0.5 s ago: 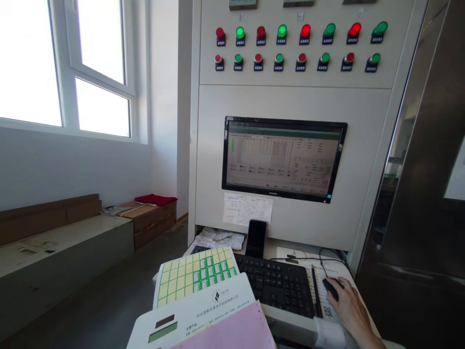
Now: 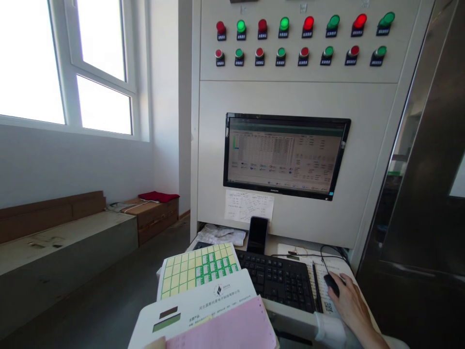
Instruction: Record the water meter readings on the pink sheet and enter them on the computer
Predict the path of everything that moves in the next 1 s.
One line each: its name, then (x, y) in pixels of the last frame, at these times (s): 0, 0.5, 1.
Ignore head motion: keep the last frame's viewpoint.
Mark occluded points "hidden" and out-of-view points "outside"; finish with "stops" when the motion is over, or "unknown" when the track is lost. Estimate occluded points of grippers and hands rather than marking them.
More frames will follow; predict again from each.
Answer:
white board with pink paper pad and label sheet: hidden (186, 301) (192, 283)

